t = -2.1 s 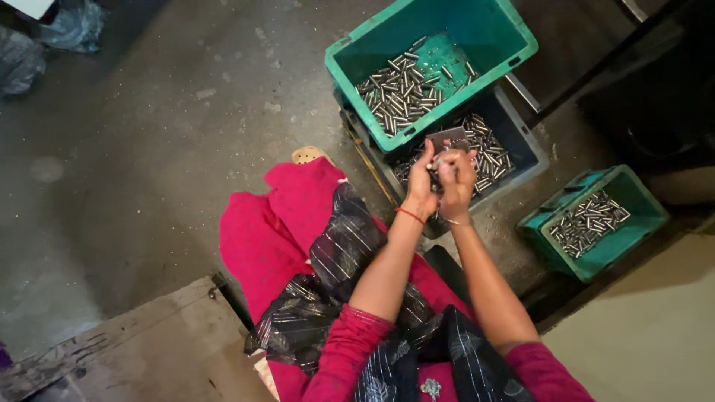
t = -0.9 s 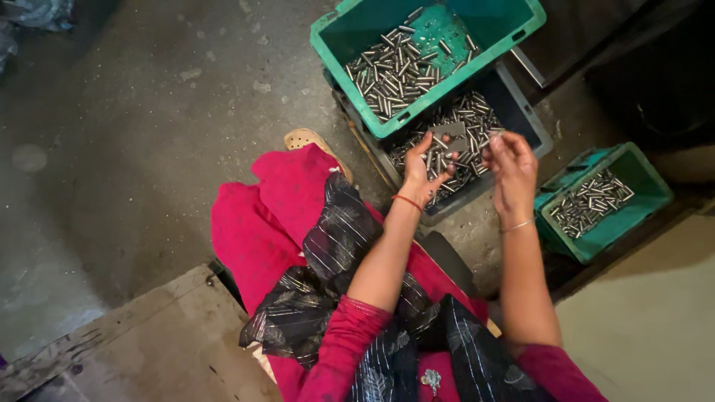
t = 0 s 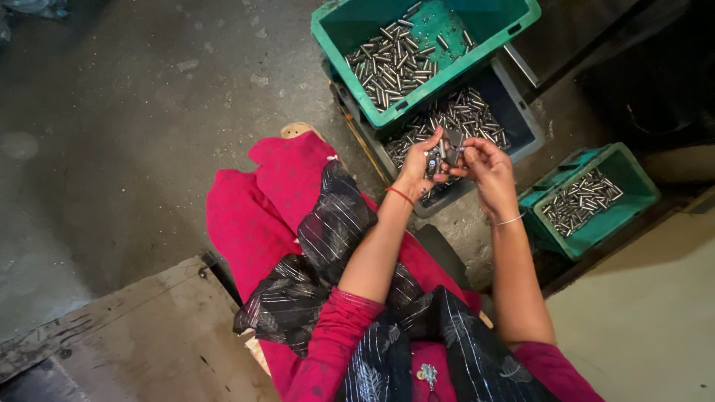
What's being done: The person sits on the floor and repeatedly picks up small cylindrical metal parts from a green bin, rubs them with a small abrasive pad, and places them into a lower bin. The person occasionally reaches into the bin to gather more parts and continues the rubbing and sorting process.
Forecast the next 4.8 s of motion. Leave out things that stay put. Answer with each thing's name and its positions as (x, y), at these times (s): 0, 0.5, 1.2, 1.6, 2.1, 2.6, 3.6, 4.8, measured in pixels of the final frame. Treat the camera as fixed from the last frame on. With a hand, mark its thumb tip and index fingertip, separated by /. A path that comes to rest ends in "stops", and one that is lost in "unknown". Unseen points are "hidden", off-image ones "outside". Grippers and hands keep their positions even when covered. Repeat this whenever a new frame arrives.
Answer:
flat slotted metal plate: (451, 144) (439, 138) (446, 141) (452, 148) (444, 140) (447, 141) (434, 140) (450, 145)
left hand: (437, 127)/(444, 145) (419, 123)/(429, 139) (429, 125)/(436, 143) (439, 129)/(445, 150) (432, 128)/(436, 144) (431, 128)/(438, 142) (425, 125)/(430, 138) (436, 130)/(440, 146)
right hand: (468, 150)/(464, 144) (452, 163)/(457, 149) (464, 152)/(461, 144) (462, 158)/(460, 150) (431, 166)/(435, 145) (467, 150)/(462, 141) (437, 171)/(433, 155) (467, 159)/(467, 150)

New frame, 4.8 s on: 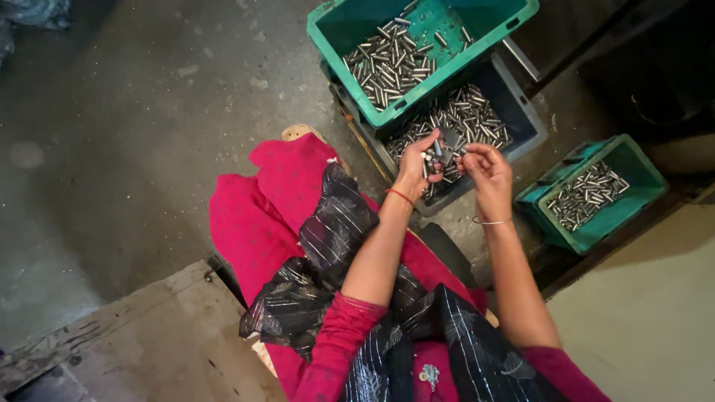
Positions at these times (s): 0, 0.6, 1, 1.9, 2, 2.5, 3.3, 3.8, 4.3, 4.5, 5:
flat slotted metal plate: (449, 143) (453, 144) (451, 135) (452, 147) (452, 148) (444, 142) (451, 145) (444, 137) (449, 138) (455, 144) (434, 135)
left hand: (434, 128)/(439, 144) (436, 129)/(441, 144) (434, 135)/(443, 137) (440, 129)/(443, 151) (441, 128)/(442, 151) (430, 129)/(440, 140) (440, 128)/(443, 147) (428, 130)/(436, 141) (433, 119)/(441, 141) (444, 125)/(445, 149) (417, 121)/(424, 140)
right hand: (466, 156)/(466, 147) (461, 155)/(462, 144) (440, 161)/(444, 139) (460, 156)/(457, 149) (461, 156)/(457, 150) (434, 169)/(442, 143) (461, 157)/(457, 148) (442, 168)/(452, 147) (471, 150)/(466, 141) (462, 159)/(467, 150) (458, 168)/(462, 160)

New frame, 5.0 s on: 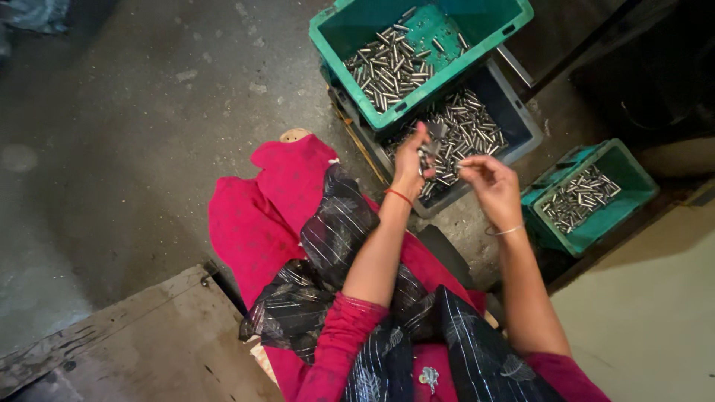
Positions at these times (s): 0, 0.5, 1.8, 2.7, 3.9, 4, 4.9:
flat slotted metal plate: (435, 136) (452, 140) (446, 140) (431, 139) (414, 136) (422, 136) (445, 147)
left hand: (419, 123)/(425, 142) (437, 136)/(441, 142) (429, 126)/(435, 142) (416, 126)/(431, 134) (400, 120)/(415, 137) (409, 119)/(426, 136) (434, 130)/(445, 141)
right hand: (460, 169)/(464, 161) (438, 179)/(435, 165) (466, 164)/(463, 156) (441, 168)/(443, 147) (455, 167)/(460, 154) (444, 166)/(450, 151) (450, 154)/(450, 148)

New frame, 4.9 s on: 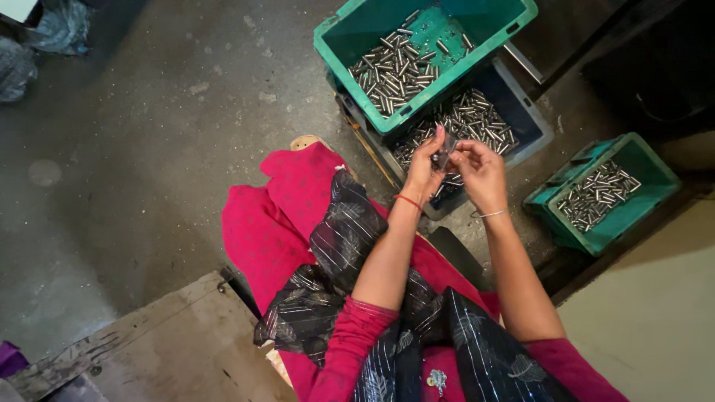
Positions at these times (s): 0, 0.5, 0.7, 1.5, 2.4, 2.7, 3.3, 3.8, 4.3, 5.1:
flat slotted metal plate: (447, 147) (425, 138) (432, 142) (437, 148) (437, 145) (439, 149) (444, 148) (432, 142) (437, 145) (444, 151)
left hand: (436, 131)/(447, 142) (412, 124)/(423, 139) (418, 128)/(431, 147) (429, 128)/(448, 138) (425, 127)/(461, 134) (426, 129)/(450, 137) (432, 130)/(452, 137) (417, 126)/(437, 138) (425, 129)/(460, 136) (435, 130)/(453, 139)
right hand: (452, 155)/(453, 148) (445, 175)/(456, 158) (446, 163)/(451, 153) (449, 158)/(451, 148) (449, 163)/(462, 148) (457, 155)/(452, 150) (452, 157)/(451, 148) (453, 158)/(463, 146) (441, 162)/(452, 156) (453, 153)/(452, 146)

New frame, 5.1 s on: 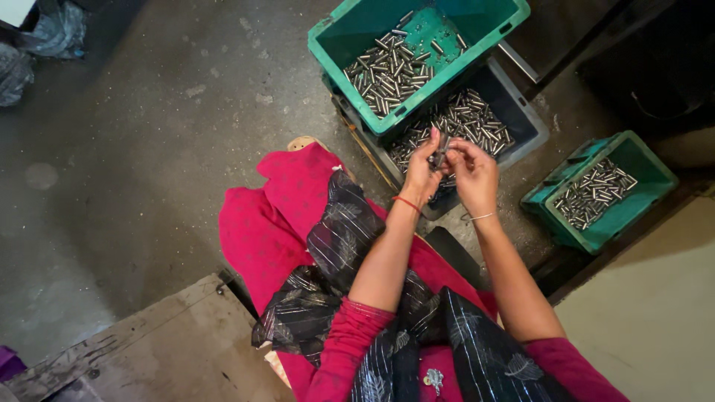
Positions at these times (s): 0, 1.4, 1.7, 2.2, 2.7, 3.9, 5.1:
flat slotted metal plate: (441, 150) (444, 148) (447, 150) (452, 137) (442, 149) (441, 143) (436, 143)
small steel pin: hidden hidden hidden hidden (455, 150) (456, 159) (465, 164)
right hand: (450, 152)/(449, 145) (452, 157)/(455, 150) (456, 158)/(458, 150) (442, 168)/(455, 144) (461, 156)/(459, 149) (457, 163)/(457, 154) (471, 167)/(459, 160)

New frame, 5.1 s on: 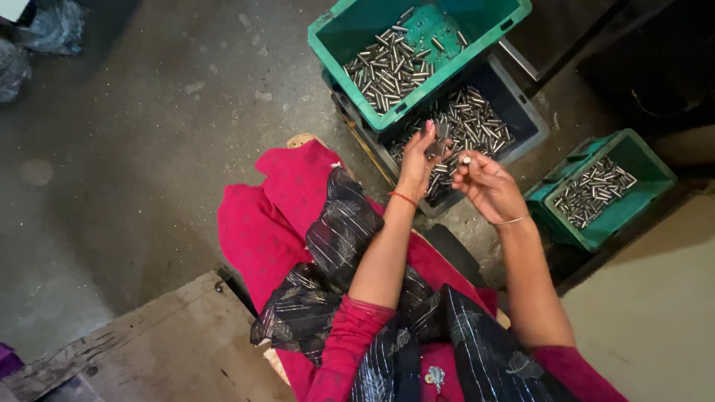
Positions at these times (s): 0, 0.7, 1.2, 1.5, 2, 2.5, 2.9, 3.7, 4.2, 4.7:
flat slotted metal plate: (437, 140) (442, 137) (452, 138) (439, 140) (418, 135) (428, 135) (432, 133) (423, 135) (435, 128) (444, 127)
left hand: (427, 125)/(438, 132) (436, 129)/(431, 128) (451, 136)/(440, 129) (430, 132)/(424, 127) (401, 130)/(412, 131) (413, 127)/(425, 133) (422, 124)/(418, 130) (406, 128)/(421, 140) (419, 117)/(433, 131) (430, 118)/(441, 130)
right hand: (472, 163)/(460, 157) (451, 168)/(454, 142) (439, 152)/(458, 136) (427, 170)/(446, 140) (458, 173)/(457, 132) (446, 162)/(450, 138) (449, 160)/(456, 134) (447, 49)/(447, 34) (376, 72)/(375, 77) (361, 84)/(378, 72)

